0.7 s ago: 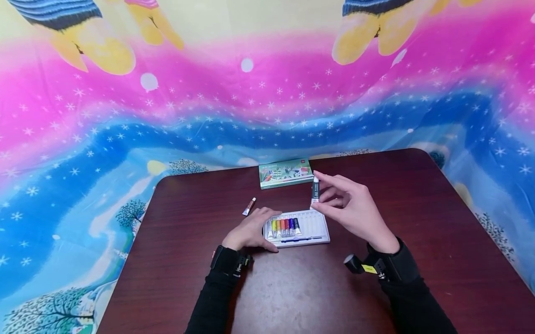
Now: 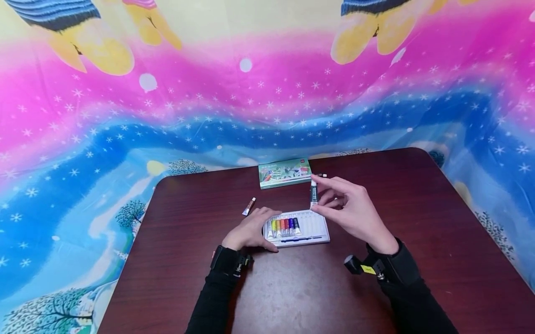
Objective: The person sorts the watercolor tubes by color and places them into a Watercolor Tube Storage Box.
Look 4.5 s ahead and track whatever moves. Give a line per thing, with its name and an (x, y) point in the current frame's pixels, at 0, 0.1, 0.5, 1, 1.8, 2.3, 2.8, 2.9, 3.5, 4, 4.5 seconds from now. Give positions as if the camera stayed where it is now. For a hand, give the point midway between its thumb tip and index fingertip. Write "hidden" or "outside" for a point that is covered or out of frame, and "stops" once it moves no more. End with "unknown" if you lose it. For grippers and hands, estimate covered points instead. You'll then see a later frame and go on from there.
dark green paint tube: (313, 193) (310, 196) (303, 222) stops
light green paint tube: hidden (362, 201) (362, 201) (362, 201) (362, 201) (358, 202) (355, 204) (357, 201) (352, 184) (344, 180) (319, 203)
right hand: (312, 194) (309, 199) (301, 222) (299, 223) (299, 225) (350, 200) (359, 206) (357, 203) (349, 182) (344, 180) (318, 203)

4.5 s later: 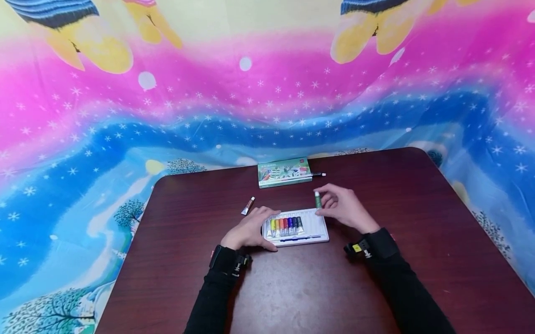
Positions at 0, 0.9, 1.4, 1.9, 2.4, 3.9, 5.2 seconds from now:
light green paint tube: (318, 202) (304, 222) stops
left hand: (280, 231) (280, 231) (280, 231) (280, 231) (280, 231) (271, 214) (260, 197)
right hand: (318, 203) (303, 222) (303, 222) (303, 224) (303, 225) (313, 225) (313, 225)

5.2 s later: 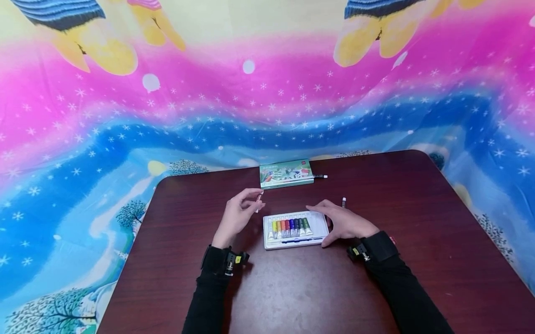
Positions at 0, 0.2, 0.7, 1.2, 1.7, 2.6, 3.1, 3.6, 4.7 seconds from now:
reddish-brown paint tube: (258, 201) (260, 204) (263, 201) (264, 202) (264, 202) (279, 211) (306, 220) stops
left hand: (262, 198) (264, 198) (268, 203) (269, 203) (268, 203) (286, 211) (311, 221) (310, 223) (283, 230)

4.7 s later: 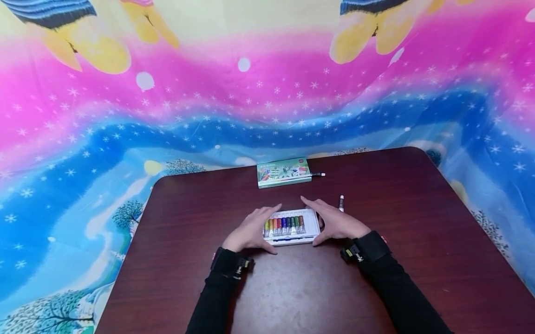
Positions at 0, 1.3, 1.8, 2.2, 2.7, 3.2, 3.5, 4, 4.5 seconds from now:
dark brown paint tube: (341, 203) (340, 197) (331, 189) (327, 186) (326, 184) (320, 189) (308, 208) (305, 220) (305, 220)
right hand: (307, 221) (337, 195) (330, 189) (326, 186) (325, 183) (318, 190) (306, 209) (303, 221) (306, 222)

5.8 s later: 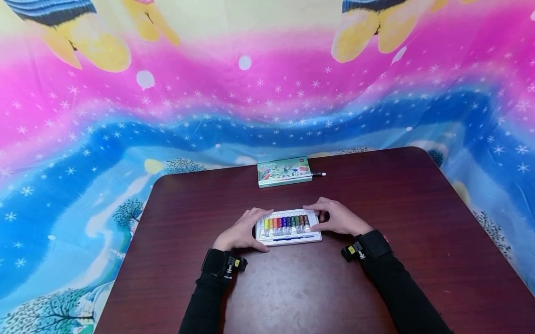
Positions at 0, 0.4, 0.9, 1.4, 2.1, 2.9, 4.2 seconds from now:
black paint tube: (318, 174) (318, 174) (319, 176) (325, 181) (333, 181) (325, 177) (311, 219)
right hand: (308, 219) (319, 197) (317, 179) (328, 183) (333, 171) (325, 177) (310, 220)

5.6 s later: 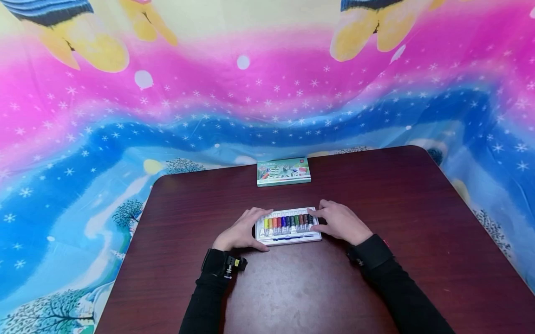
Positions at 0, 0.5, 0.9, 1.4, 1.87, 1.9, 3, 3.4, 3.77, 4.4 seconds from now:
white paint tube storage tray: (288, 226) (288, 227) (290, 227) (295, 227) (297, 236) (297, 237) (301, 261) (301, 262) (302, 265) (303, 269)
dark green paint tube: (293, 222) (293, 222) (295, 222) (300, 222) (302, 232) (302, 233) (304, 266) (303, 266) (304, 270) (305, 275)
light green paint tube: (297, 221) (297, 221) (300, 222) (305, 222) (307, 234) (307, 235) (304, 272) (304, 272) (305, 276) (306, 281)
reddish-brown paint tube: (302, 221) (302, 221) (304, 221) (310, 222) (312, 235) (312, 236) (305, 277) (305, 278) (306, 282) (308, 287)
dark brown paint tube: (306, 221) (306, 221) (308, 221) (314, 222) (316, 237) (316, 239) (306, 284) (306, 284) (307, 289) (309, 293)
black paint tube: (310, 220) (311, 220) (313, 220) (319, 222) (321, 239) (321, 241) (307, 290) (307, 290) (308, 295) (310, 301)
left hand: (272, 230) (272, 230) (274, 230) (277, 228) (275, 225) (275, 225) (284, 234) (285, 234) (285, 237) (284, 230)
right hand: (311, 223) (308, 224) (313, 225) (319, 227) (320, 236) (320, 236) (318, 258) (312, 238) stops

